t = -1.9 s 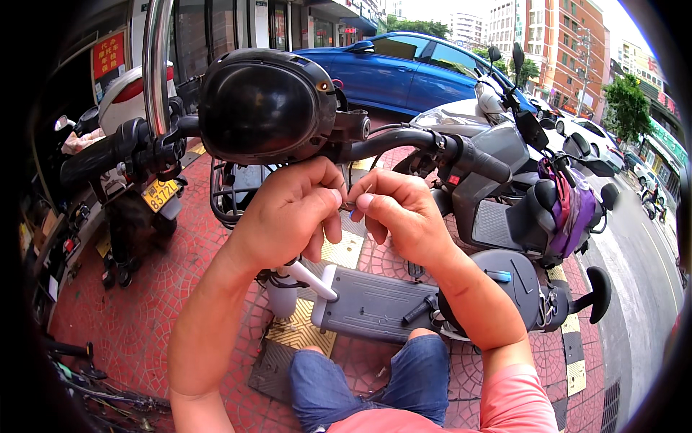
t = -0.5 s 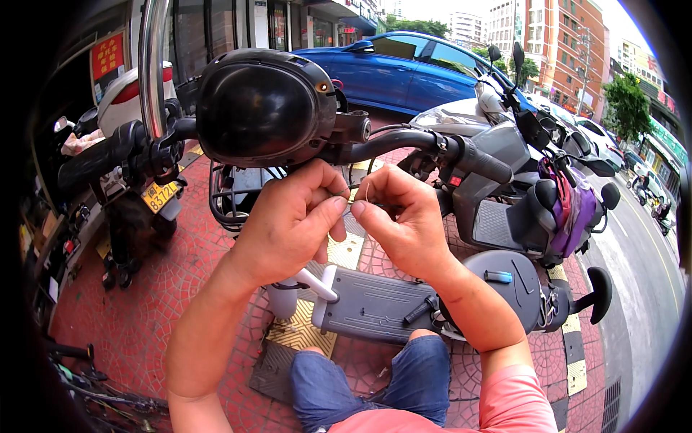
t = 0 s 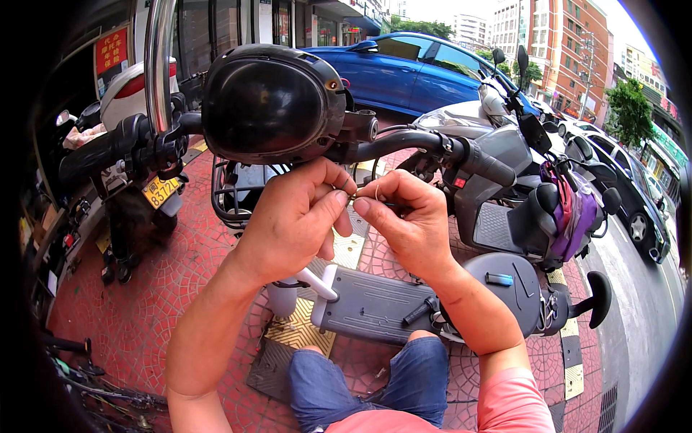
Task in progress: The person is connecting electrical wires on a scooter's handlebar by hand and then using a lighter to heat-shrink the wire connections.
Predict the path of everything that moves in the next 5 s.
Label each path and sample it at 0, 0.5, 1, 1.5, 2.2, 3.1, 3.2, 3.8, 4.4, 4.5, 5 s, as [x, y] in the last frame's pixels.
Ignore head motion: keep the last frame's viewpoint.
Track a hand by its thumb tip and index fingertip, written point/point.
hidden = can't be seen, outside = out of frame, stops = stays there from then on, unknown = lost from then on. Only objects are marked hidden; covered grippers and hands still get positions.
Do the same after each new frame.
thin electrical wires: [354, 197] [361, 193] [365, 185] [370, 194] [373, 206] [361, 191] [361, 191] [360, 197] [357, 196] [358, 195] [356, 189]
left hand: [341, 194]/[349, 194] [337, 195]/[349, 188] [345, 185]/[349, 174] [356, 187]/[358, 184] [366, 187]/[362, 195] [355, 192]/[358, 187] [354, 192]/[357, 187] [354, 190]/[356, 193] [352, 186]/[356, 194] [352, 183]/[356, 195] [355, 190]/[356, 186]
right hand: [357, 207]/[361, 197] [377, 211]/[379, 179] [406, 205]/[409, 180] [388, 213]/[383, 196] [395, 215]/[381, 194] [371, 195]/[370, 194] [371, 196]/[370, 194] [367, 198]/[366, 197] [366, 196]/[366, 189] [367, 195]/[367, 189] [363, 203]/[378, 189]

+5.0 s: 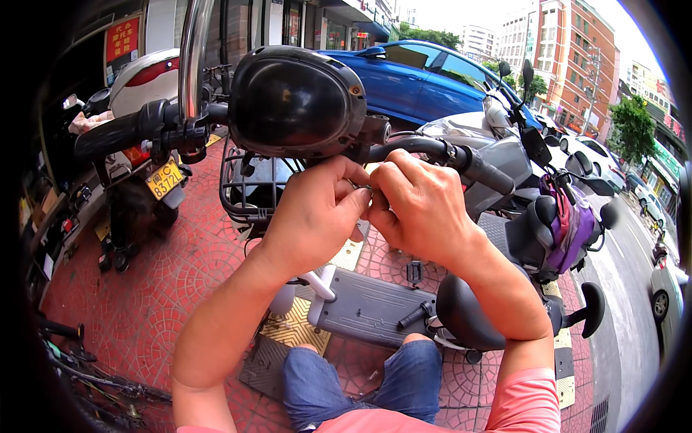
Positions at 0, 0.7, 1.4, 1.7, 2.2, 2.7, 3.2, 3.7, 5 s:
thin electrical wires: [368, 187] [363, 196] [362, 202] [360, 201] [345, 187] [364, 203] [369, 194] [371, 193] [378, 178]
left hand: [366, 188]/[367, 185] [361, 209]/[357, 193] [352, 211]/[348, 205] [355, 211]/[349, 212] [318, 187]/[321, 193] [360, 211]/[360, 200] [352, 211]/[365, 196] [365, 219]/[367, 201] [361, 182]/[367, 173]
right hand: [373, 201]/[388, 188] [375, 193]/[371, 201] [368, 199]/[367, 205] [370, 204]/[366, 205] [362, 228]/[364, 208] [379, 221]/[377, 203] [371, 212]/[381, 197] [380, 200]/[376, 197] [386, 198]/[391, 182]

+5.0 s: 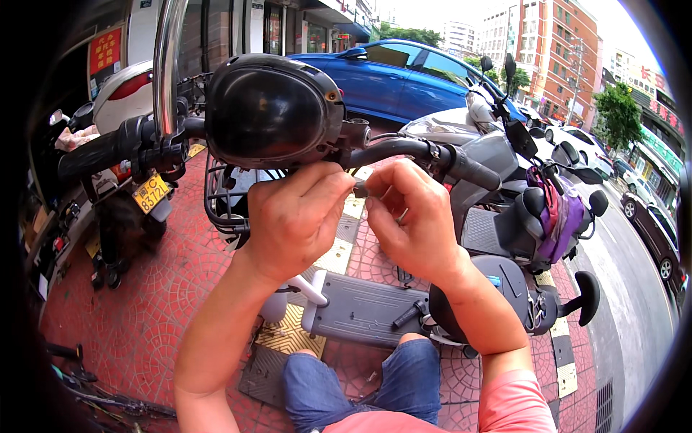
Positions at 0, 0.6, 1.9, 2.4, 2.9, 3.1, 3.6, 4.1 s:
thin electrical wires: [358, 184] [352, 182] [351, 186] stops
left hand: [342, 189]/[347, 180] [335, 194]/[346, 187] [336, 196]/[341, 190] [336, 198]/[338, 193] stops
right hand: [367, 203]/[372, 187] [359, 199]/[365, 193] [358, 200]/[361, 196] [356, 205]/[354, 199] [358, 197]/[362, 192] [349, 194]/[348, 205] [360, 207]/[361, 196] [351, 200]/[358, 196]

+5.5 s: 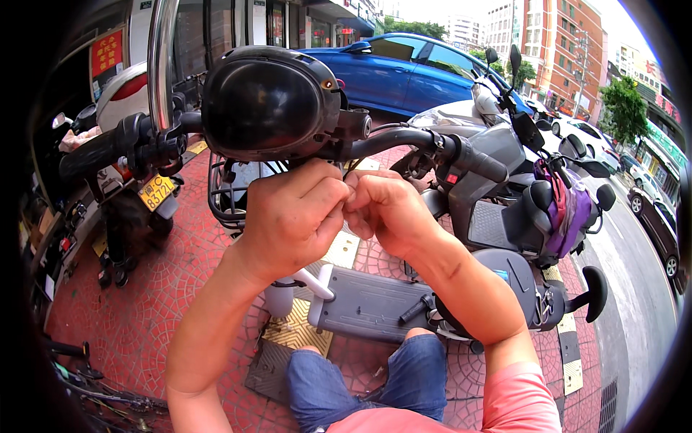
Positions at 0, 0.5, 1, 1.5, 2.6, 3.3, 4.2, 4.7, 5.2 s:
thin electrical wires: [346, 179] [352, 190] [351, 182] [353, 187] [346, 200] [349, 200] [357, 203] [354, 201] [350, 205]
left hand: [336, 198]/[338, 194] [338, 194]/[338, 186] [337, 194]/[336, 190] [337, 193]/[337, 189] [334, 201]/[349, 188] [338, 200]/[345, 193] [344, 206]/[345, 198] [350, 209]/[342, 197] [339, 204]/[341, 197]
right hand: [355, 196]/[352, 204] [360, 198]/[361, 189] [358, 185]/[351, 200] [363, 197]/[363, 189] [355, 216]/[345, 192] [355, 211]/[358, 202] [352, 205]/[360, 196] [358, 206]/[367, 201] [361, 208]/[368, 203]

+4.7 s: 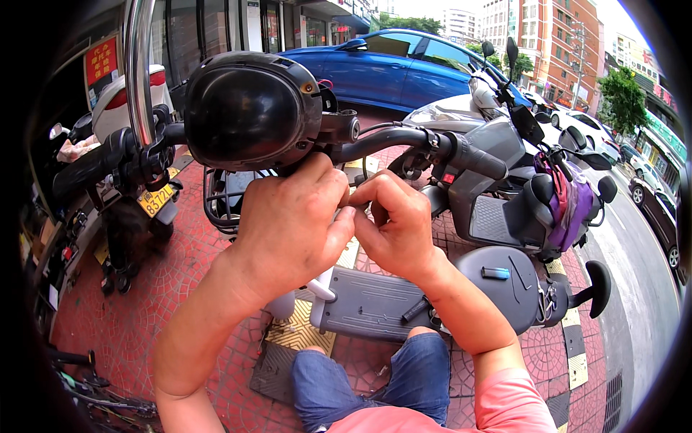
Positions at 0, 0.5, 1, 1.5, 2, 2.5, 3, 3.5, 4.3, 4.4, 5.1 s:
thin electrical wires: [350, 202] [346, 206] [349, 204] [346, 205] [343, 205] [342, 202] [343, 200] [342, 200] [337, 184] stops
blue and black lighter: [494, 273] [494, 273] [494, 273] [494, 273] [494, 273] [494, 273] [494, 273] [494, 273] [494, 273] [494, 273] [471, 284]
left hand: [343, 213]/[334, 202] [331, 209]/[332, 202] [337, 211]/[336, 200] [331, 211]/[334, 202] [332, 208]/[332, 199] [329, 202]/[329, 195] [325, 199]/[329, 192] [329, 200]/[330, 193] [262, 363]/[264, 361] [263, 360]/[266, 358] [348, 312]/[344, 297]
right hand: [352, 210]/[360, 204] [355, 212]/[362, 206] [357, 212]/[362, 207] [355, 213]/[359, 206] [350, 214]/[355, 205] [350, 211]/[357, 207] [348, 210]/[355, 206] [346, 210]/[350, 198] [541, 298]/[543, 289] [536, 296]/[539, 285] [468, 288]/[472, 277]

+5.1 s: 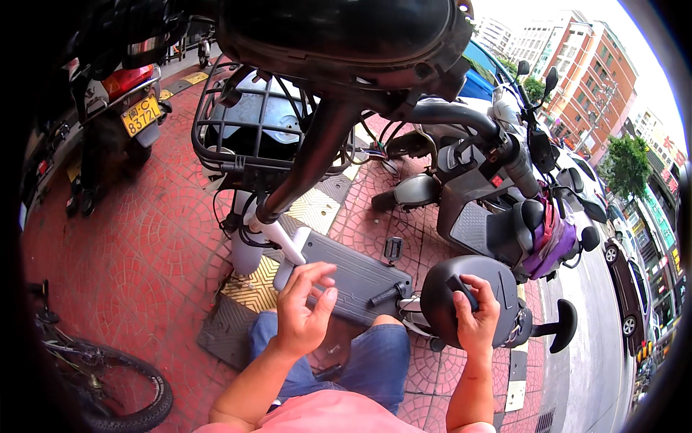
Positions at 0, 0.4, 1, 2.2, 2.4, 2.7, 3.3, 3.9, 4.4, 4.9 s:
blue and black lighter: [466, 291] [415, 281] [406, 237] [402, 163] [405, 164] [404, 226] [388, 179] [381, 177] [379, 168] [399, 177]
left hand: [330, 290]/[328, 272] [300, 169]/[282, 134] [305, 110]/[320, 121] [312, 117]/[324, 127] [311, 116]/[323, 125] [309, 115]/[321, 127] [310, 117]/[325, 129] [310, 119]/[322, 127] [309, 117]/[323, 128] [317, 123]/[320, 128]
right hand: [458, 294]/[464, 283] [426, 260]/[402, 261] [395, 193]/[374, 192] [375, 152]/[384, 141] [378, 148]/[386, 137] [395, 185]/[377, 199] [369, 174]/[376, 168] [366, 172]/[375, 167] [364, 165]/[372, 164] [376, 168]/[395, 174]

